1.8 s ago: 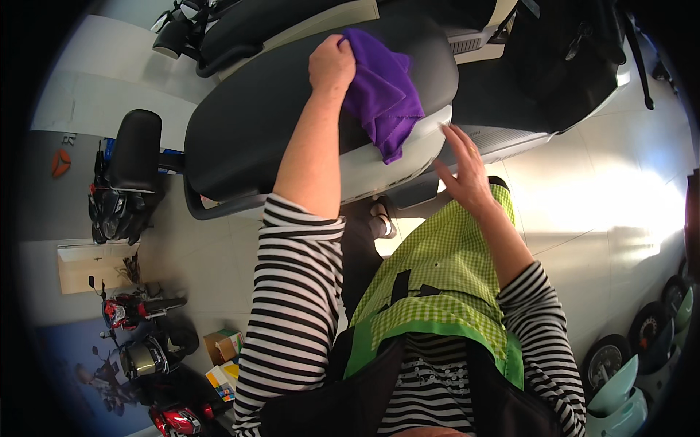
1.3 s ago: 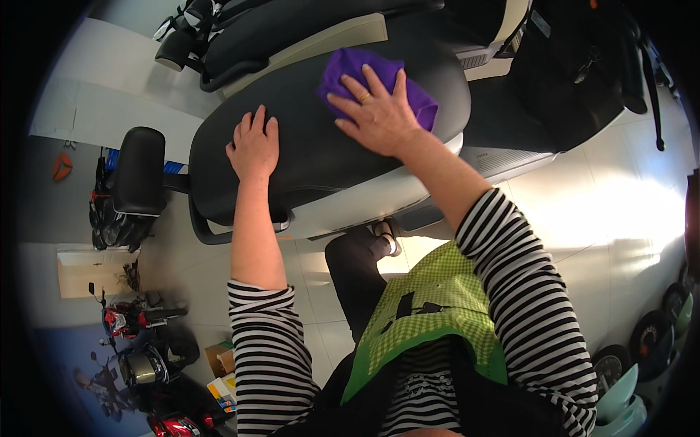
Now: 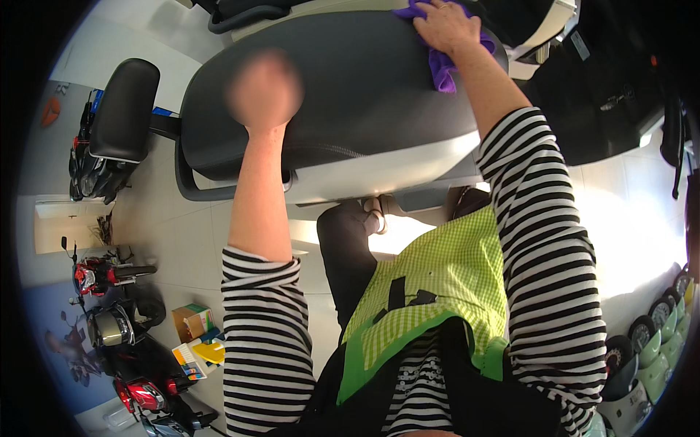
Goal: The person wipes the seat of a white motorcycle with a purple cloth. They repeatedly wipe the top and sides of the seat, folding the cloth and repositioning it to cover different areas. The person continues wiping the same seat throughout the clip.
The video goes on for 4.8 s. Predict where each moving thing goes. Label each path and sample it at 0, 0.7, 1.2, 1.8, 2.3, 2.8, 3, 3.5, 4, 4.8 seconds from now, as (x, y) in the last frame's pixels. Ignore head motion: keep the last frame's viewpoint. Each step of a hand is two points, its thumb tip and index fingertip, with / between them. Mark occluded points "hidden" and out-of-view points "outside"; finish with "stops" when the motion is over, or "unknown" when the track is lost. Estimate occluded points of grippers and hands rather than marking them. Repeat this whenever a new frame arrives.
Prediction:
purple cloth: (443, 49) (393, 115) (494, 114) (358, 161) (383, 152) (447, 66) (391, 58) (420, 37) (470, 47) (341, 80)
left hand: (283, 68)/(281, 60) (279, 64)/(277, 52) (275, 63)/(272, 54) (276, 63)/(272, 54) (278, 64)/(277, 54) (284, 64)/(281, 55) (285, 66)/(281, 58) (288, 68)/(285, 63) (286, 66)/(284, 59) (239, 75)/(241, 66)
right hand: (418, 21)/(424, 10) (361, 169)/(357, 140) (472, 116)/(485, 113) (357, 199)/(348, 180) (392, 186)/(377, 174) (427, 85)/(436, 63) (354, 84)/(358, 62) (385, 14)/(390, 6) (448, 10)/(458, 9) (357, 111)/(351, 94)

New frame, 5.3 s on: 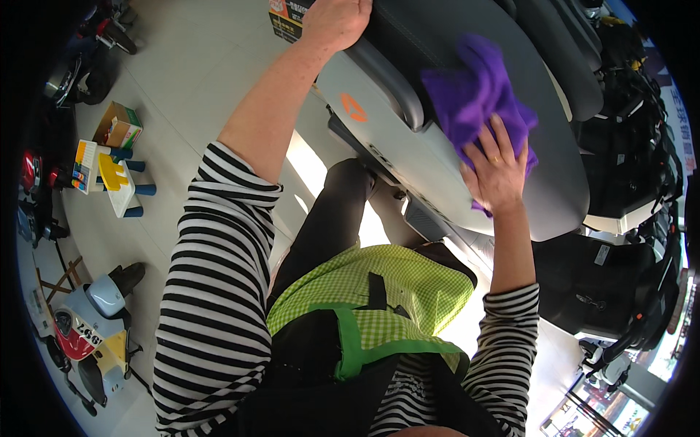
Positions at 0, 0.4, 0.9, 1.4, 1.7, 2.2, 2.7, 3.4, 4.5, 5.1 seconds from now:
purple cloth: (477, 104) (421, 30) (446, 75) (498, 195) (474, 132) (425, 43) (433, 19) (511, 41) (568, 175) (510, 66)
left hand: outside/(362, 3) (355, 3)/outside outside (358, 4)/(360, 1) (359, 5)/outside outside (332, 2)/outside (324, 5)/outside outside (431, 8)/outside
right hand: (463, 162)/(467, 148) (408, 55)/(393, 37) (460, 133)/(446, 113) (503, 224)/(496, 208) (482, 181)/(473, 164) (431, 93)/(418, 78) outside (516, 18)/(513, 23) (573, 169)/(579, 162) (504, 35)/(501, 27)

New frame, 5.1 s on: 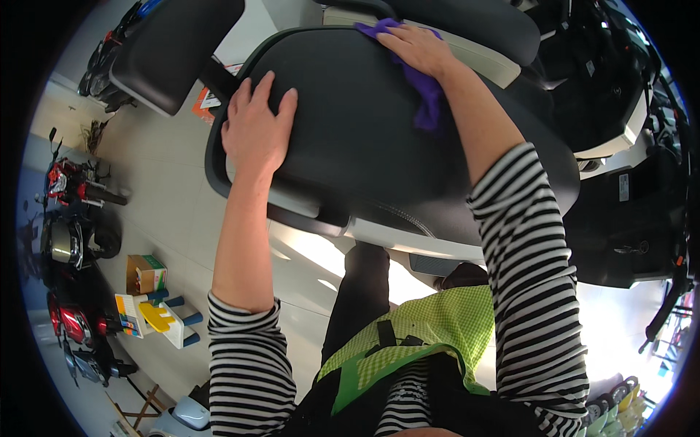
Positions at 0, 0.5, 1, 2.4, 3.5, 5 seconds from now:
purple cloth: (416, 71) (504, 107) (549, 158) (372, 84) (517, 230) (264, 206)
left hand: (290, 95)/(266, 75) (281, 92)/(260, 75) (280, 82)/(259, 69) (335, 73)/(346, 58) (493, 237)/(498, 233) (251, 192)/(255, 185)
right hand: (386, 47)/(383, 38) (505, 86)/(502, 89) (541, 159)/(545, 149) (468, 324)/(476, 314) (481, 318)/(483, 312) (484, 313)/(485, 308)

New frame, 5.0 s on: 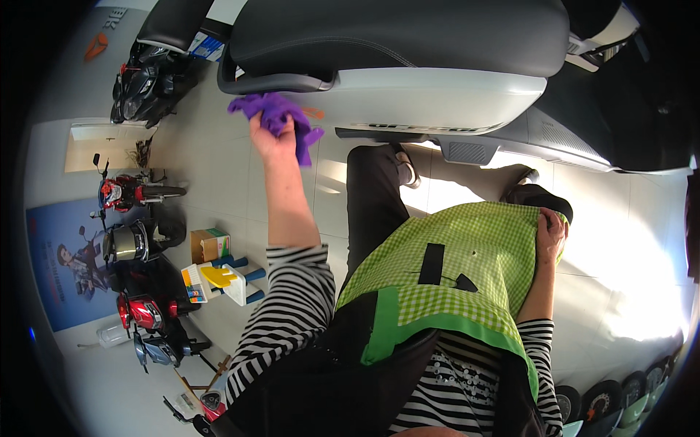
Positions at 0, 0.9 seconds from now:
purple cloth: (277, 118) (429, 126)
left hand: (262, 108)/(265, 102) (454, 124)/(459, 111)

